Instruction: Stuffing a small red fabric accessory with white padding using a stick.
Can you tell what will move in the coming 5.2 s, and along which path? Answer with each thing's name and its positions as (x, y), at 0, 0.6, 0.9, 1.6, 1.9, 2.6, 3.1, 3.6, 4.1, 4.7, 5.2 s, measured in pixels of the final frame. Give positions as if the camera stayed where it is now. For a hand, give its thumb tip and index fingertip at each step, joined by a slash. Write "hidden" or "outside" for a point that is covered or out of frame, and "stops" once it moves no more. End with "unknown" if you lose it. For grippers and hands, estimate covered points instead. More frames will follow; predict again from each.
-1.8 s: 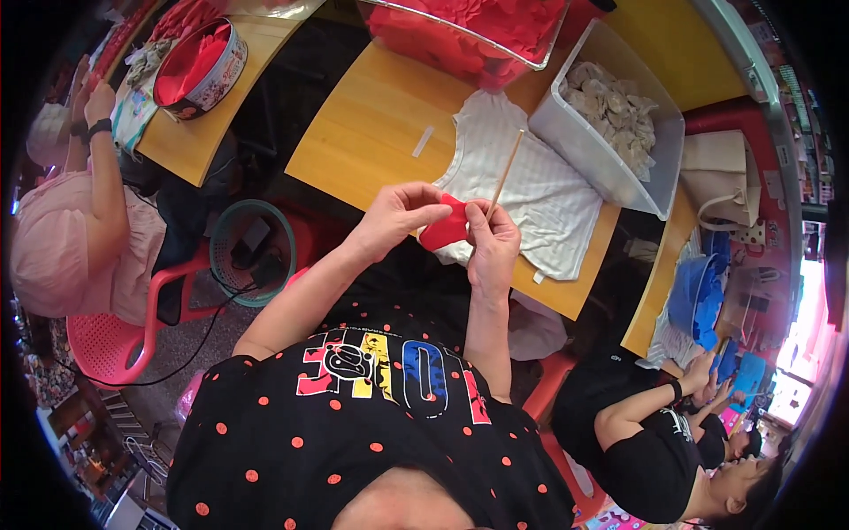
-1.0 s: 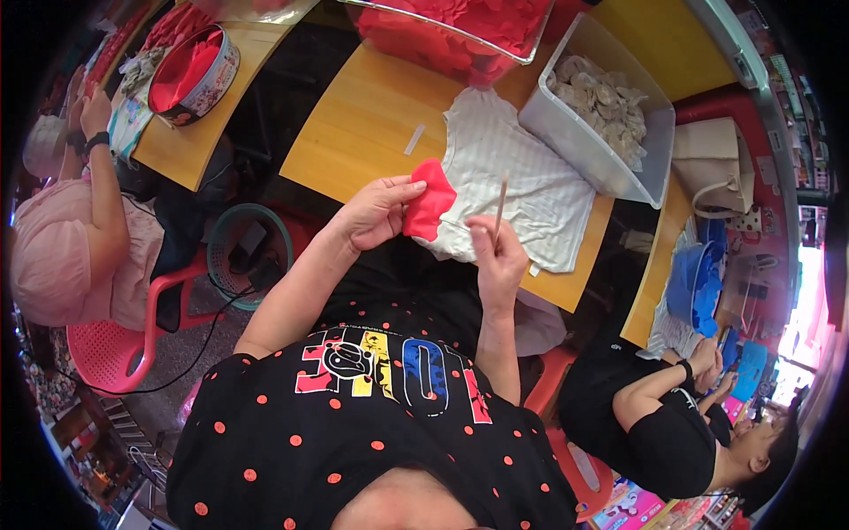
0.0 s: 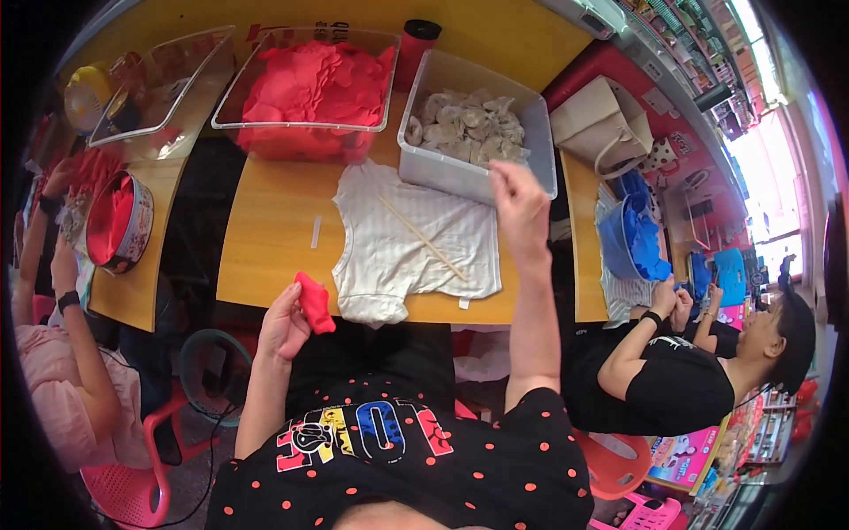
small red fabric piece: (314, 302) (287, 321) (296, 330) (310, 346) (317, 325) (321, 294) (331, 295) (342, 307) (333, 302) stops
off-white padding piece: hidden (480, 120) (496, 106) (438, 246) (444, 264) (364, 292) (376, 289) (375, 297) (372, 312) stops
left hand: (293, 285)/(306, 279) (262, 311)/(275, 302) (271, 316)/(285, 307) (290, 327)/(304, 321) (295, 302)/(312, 297) (298, 273)/(317, 267) (311, 273)/(330, 270) (324, 283)/(342, 281) (313, 279)/(331, 277) stops
right hand: (493, 174)/(493, 163) (477, 124)/(472, 110) (515, 104)/(502, 108) (459, 240)/(457, 225) (452, 236)/(439, 235) (352, 282)/(355, 268) (366, 289)/(371, 266) (367, 294)/(368, 278) (365, 310)/(368, 296) (364, 305)/(372, 291) (361, 303)/(368, 290)

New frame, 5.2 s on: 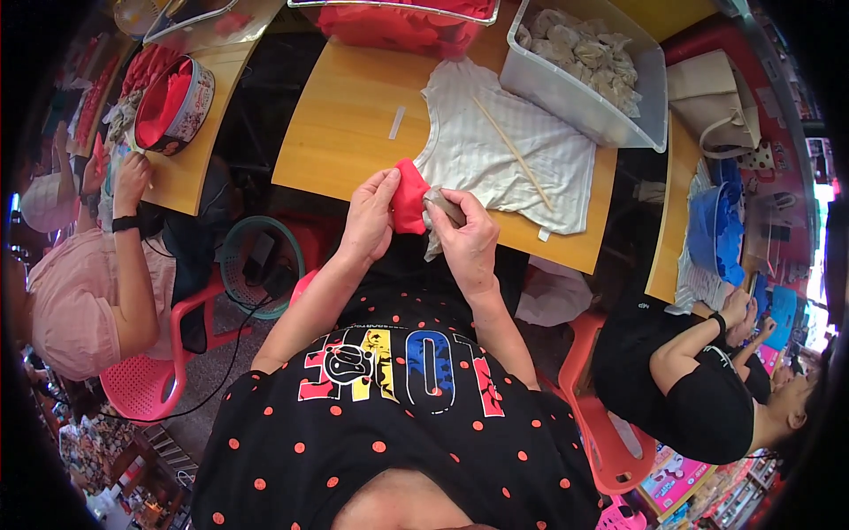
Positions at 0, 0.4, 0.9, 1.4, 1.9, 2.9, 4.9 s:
small red fabric piece: (409, 196) (411, 196) (408, 196) (407, 200) (415, 204) (420, 209) (419, 212)
off-white padding piece: (442, 213) (444, 212) (432, 219) (428, 228) (430, 237) (438, 237) (440, 225)
left hand: (390, 169)/(406, 169) (394, 170)/(410, 170) (393, 170)/(411, 170) (398, 173)/(411, 175) (415, 183)/(422, 182) (418, 210)/(418, 215) (430, 206)/(432, 199)
right hand: (434, 206)/(445, 194) (438, 204)/(449, 192) (427, 216)/(433, 202) (424, 230)/(423, 209) (425, 232)/(421, 210) (432, 224)/(428, 214) (442, 224)/(444, 209)

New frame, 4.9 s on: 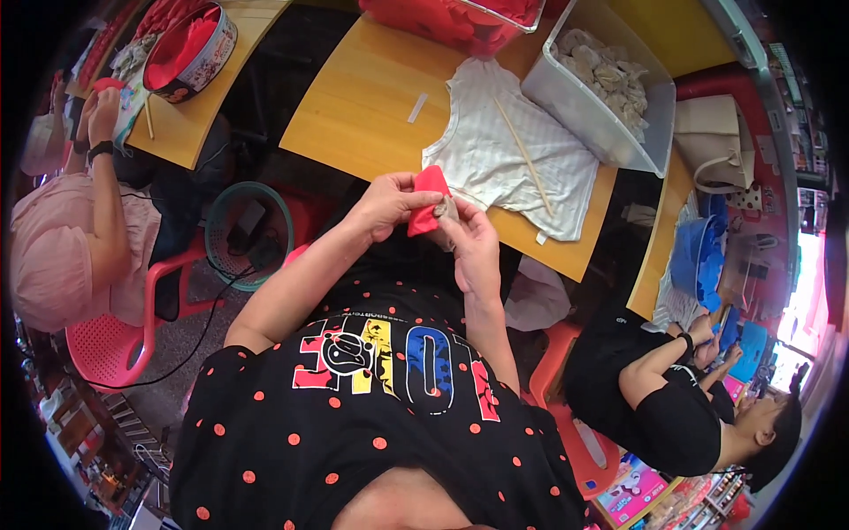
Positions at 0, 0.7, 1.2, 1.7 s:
small red fabric piece: (427, 199) (419, 204) (427, 207) (446, 217)
off-white padding piece: (446, 215) (441, 226) (445, 232) (458, 244)
left hand: (440, 194)/(441, 187) (435, 200)/(436, 202) (440, 205)/(448, 215) (424, 234)/(439, 205)

